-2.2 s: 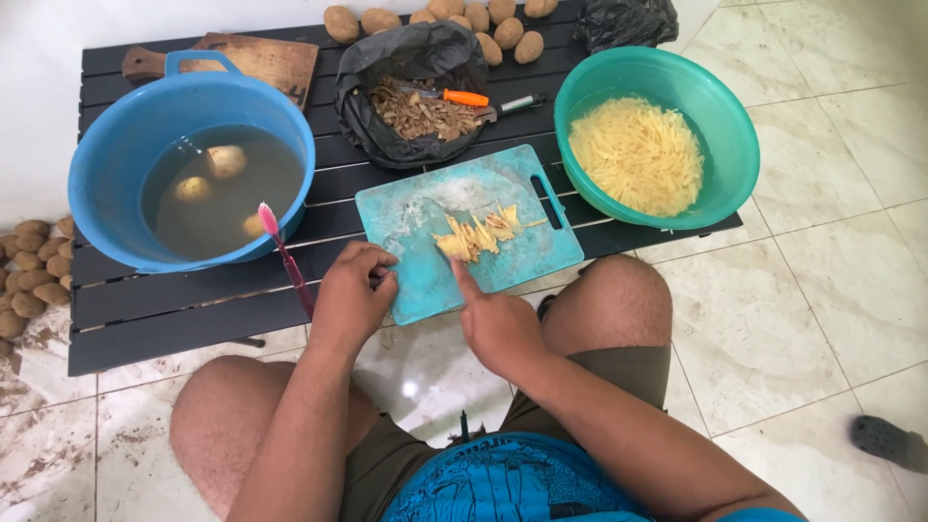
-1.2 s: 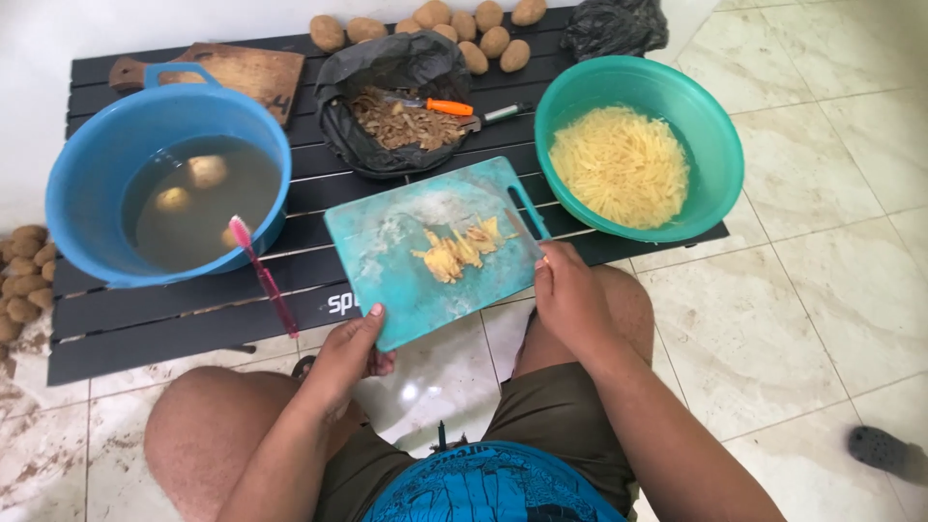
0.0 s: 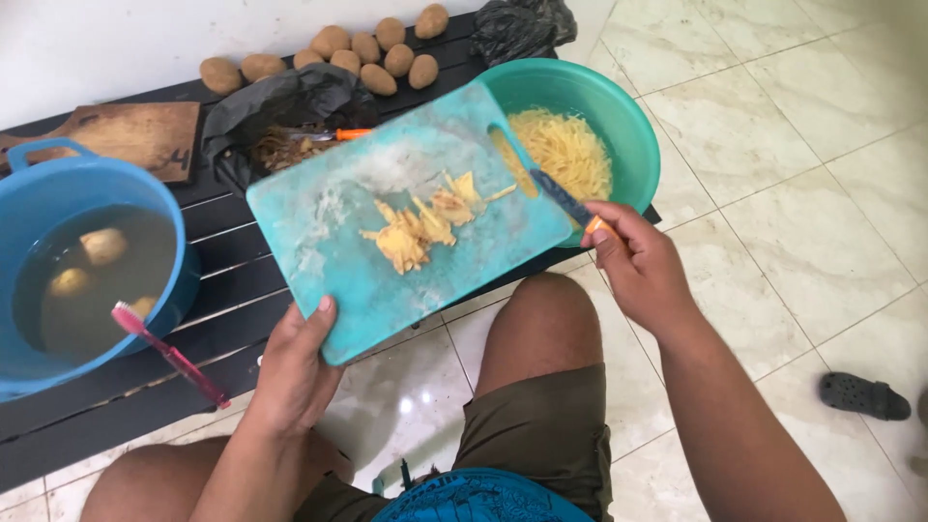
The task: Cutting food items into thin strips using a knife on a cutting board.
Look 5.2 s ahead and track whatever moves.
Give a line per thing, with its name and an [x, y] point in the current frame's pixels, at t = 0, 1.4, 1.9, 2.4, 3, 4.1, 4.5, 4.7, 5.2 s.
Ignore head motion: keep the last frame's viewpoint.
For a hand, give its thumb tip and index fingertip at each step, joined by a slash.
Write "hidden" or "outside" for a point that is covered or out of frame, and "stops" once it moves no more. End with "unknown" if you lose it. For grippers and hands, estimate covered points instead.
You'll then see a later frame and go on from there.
turquoise plastic cutting board: [412, 220] [504, 85] [514, 92] [504, 91] [530, 92] [493, 82] [375, 164] [351, 252] [369, 347]
small knife with a light orange handle: [577, 212] [626, 112] [606, 96] [608, 151] [582, 103] [580, 178] [598, 171] [591, 176] [611, 154]
small pile of cut potato strips: [426, 223] [531, 99] [538, 114] [517, 117] [539, 128] [550, 211] hidden hidden hidden
left hand: [328, 306]/[347, 283] [439, 145]/[444, 123] [445, 146]/[451, 124] [444, 137]/[444, 127] [464, 145]/[469, 125] [436, 132]/[439, 118] [306, 262]/[317, 231] [272, 361]/[287, 328] [304, 439]/[309, 412]
right hand: [597, 235]/[583, 209] [651, 116]/[639, 109] [628, 96]/[618, 91] [630, 142]/[622, 147] [598, 101]/[585, 98] [597, 165]/[592, 172] [628, 168]/[608, 162] [617, 170]/[604, 170] [638, 150]/[633, 150]

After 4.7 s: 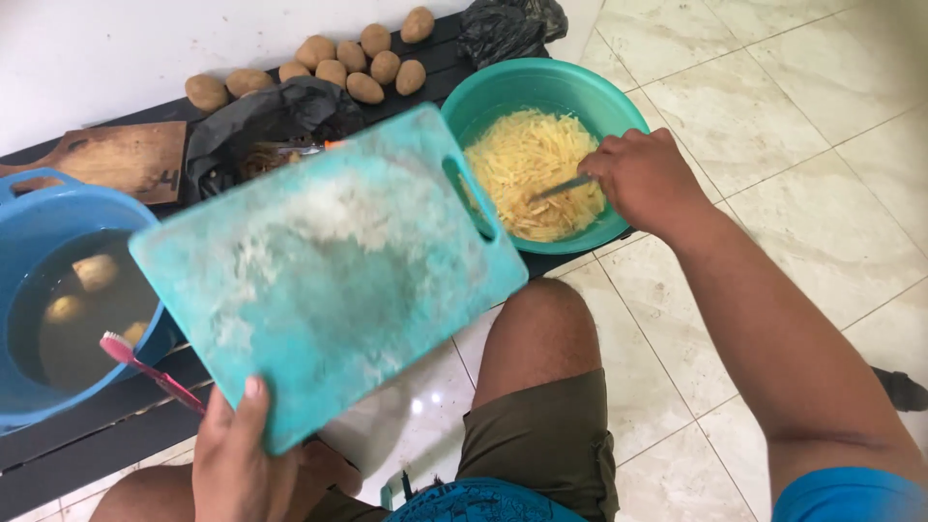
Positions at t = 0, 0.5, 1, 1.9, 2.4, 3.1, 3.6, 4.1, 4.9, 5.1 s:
turquoise plastic cutting board: [331, 276] [361, 363] [346, 343] [351, 290] stops
small knife with a light orange handle: [577, 181] [597, 156] [585, 162] [389, 277] [360, 283] [360, 274] [363, 272] [370, 274] [372, 272] [377, 268]
peeled potato: [135, 335] [135, 335] [135, 335] [135, 335] [135, 335] [135, 335] [118, 334] [99, 334] [136, 329] [134, 329]
left hand: [254, 391]/[272, 355] [298, 461]/[304, 432] [305, 434]/[310, 408] [312, 384]/[264, 342] outside [89, 299]/[81, 260] [138, 356]/[134, 326] [110, 343]/[90, 335] [121, 354]/[147, 311] [114, 344]/[146, 312]
right hand: [602, 174]/[589, 174] [624, 152]/[619, 152] [614, 160]/[612, 163] [418, 294]/[395, 266] [394, 300]/[370, 277] [390, 288]/[368, 261] [392, 283]/[372, 262] [392, 283]/[377, 263] [398, 287]/[380, 265] [401, 282]/[386, 263]

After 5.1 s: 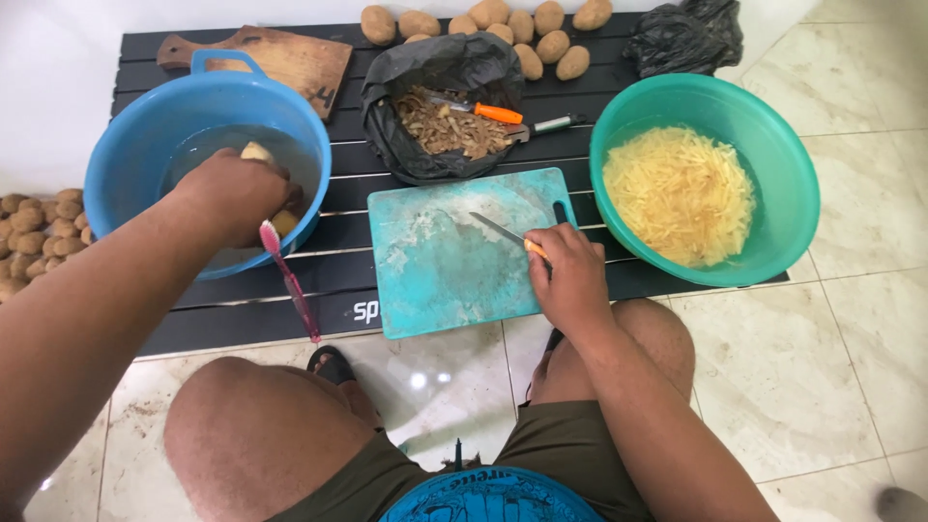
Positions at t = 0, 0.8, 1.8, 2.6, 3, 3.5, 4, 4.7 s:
small knife with a light orange handle: [516, 239] [526, 236] [524, 246] [520, 246] [527, 238] [517, 276] [506, 269] [492, 266]
peeled potato: [284, 220] hidden [210, 197] [172, 151] [423, 212] [471, 249] stops
left hand: [260, 228]/[291, 208] [257, 230]/[262, 231] [216, 209]/[197, 186] [166, 172]/[159, 129] [420, 237]/[412, 192] [473, 263]/[466, 224] [480, 265]/[474, 238] [478, 261]/[473, 236]
right hand: [534, 259]/[528, 237] [542, 258]/[539, 234] [537, 265]/[535, 247] [531, 269]/[532, 247] [541, 277]/[538, 232] [533, 314]/[526, 265] [531, 319]/[512, 266] [517, 326]/[497, 269]

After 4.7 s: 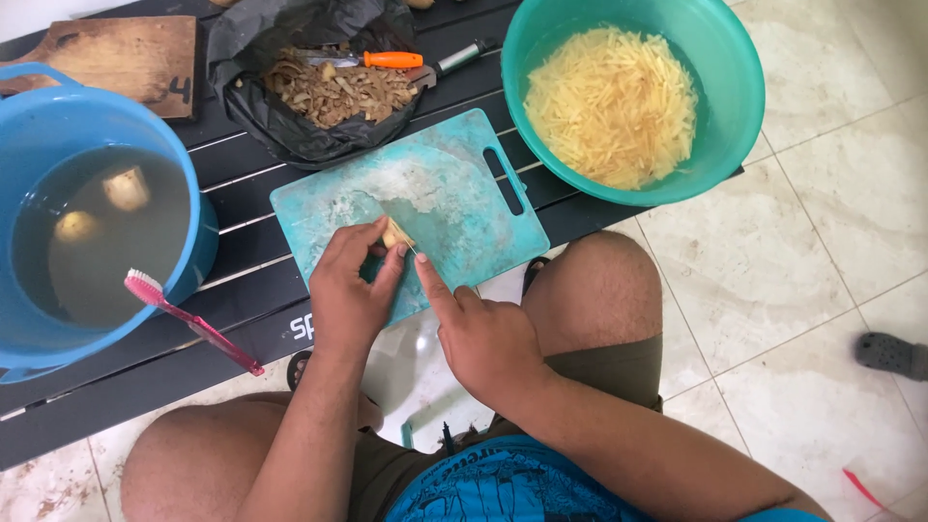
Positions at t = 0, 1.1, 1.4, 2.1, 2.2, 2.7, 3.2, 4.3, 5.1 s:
small knife with a light orange handle: [413, 251] [404, 236] [399, 227] [409, 242] [407, 241] [410, 244] [415, 257] [426, 258] [423, 261]
right hand: [458, 308]/[418, 254] [438, 296]/[410, 235] [427, 286]/[407, 230] [442, 308]/[415, 247] [440, 307]/[414, 247] [440, 312]/[415, 251] [448, 311]/[425, 259] [463, 322]/[434, 261] [464, 325]/[436, 265]

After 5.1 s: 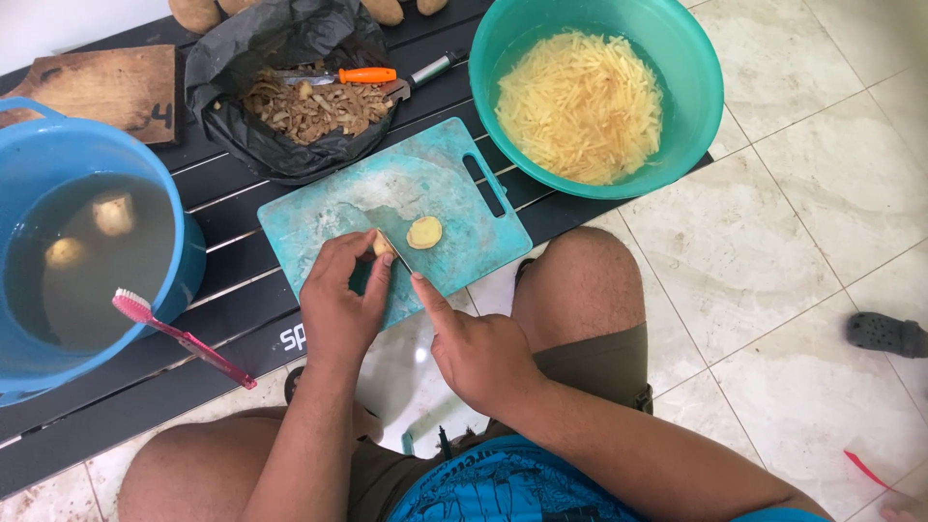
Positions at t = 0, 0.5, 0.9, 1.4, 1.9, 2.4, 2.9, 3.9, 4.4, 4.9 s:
small knife with a light orange handle: [407, 267] [400, 262] [389, 248] [388, 246] [397, 259] [397, 259] [419, 255] [404, 264] [399, 262] [389, 250]
right hand: [451, 327]/[420, 270] [439, 328]/[410, 267] [425, 311]/[399, 252] [418, 307]/[396, 247] [436, 323]/[409, 265] [430, 318]/[408, 265] [446, 297]/[424, 247] [437, 339]/[425, 272] [423, 337]/[414, 266] [422, 320]/[397, 254]

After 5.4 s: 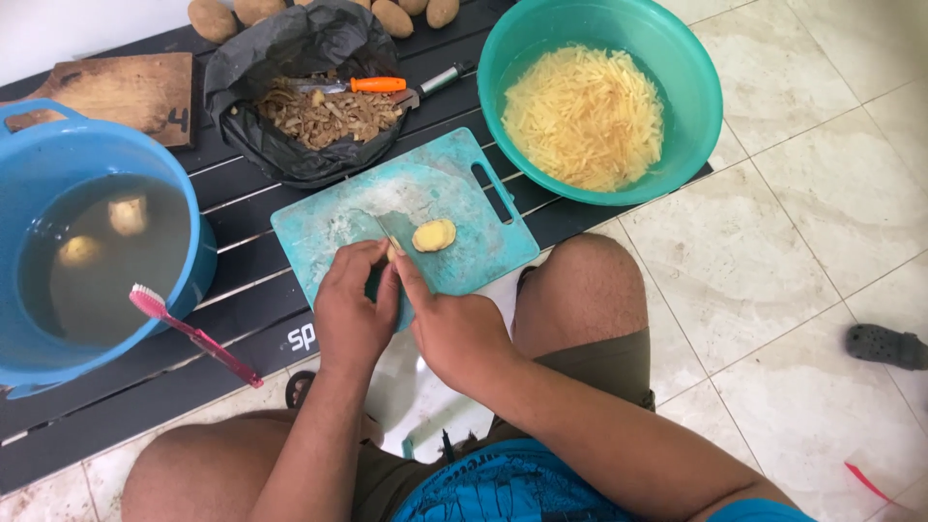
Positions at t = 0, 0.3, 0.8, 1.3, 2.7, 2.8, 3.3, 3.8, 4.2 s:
small knife with a light orange handle: [393, 244] [408, 274] [400, 260] [396, 255] [423, 269] [419, 264] [408, 269] [397, 264] [395, 261]
right hand: [427, 312]/[403, 250] [445, 342]/[418, 280] [437, 323]/[410, 265] [429, 315]/[408, 261] [453, 316]/[429, 265] [457, 320]/[430, 265] [448, 331]/[419, 273] [423, 339]/[414, 270] [422, 337]/[413, 269]

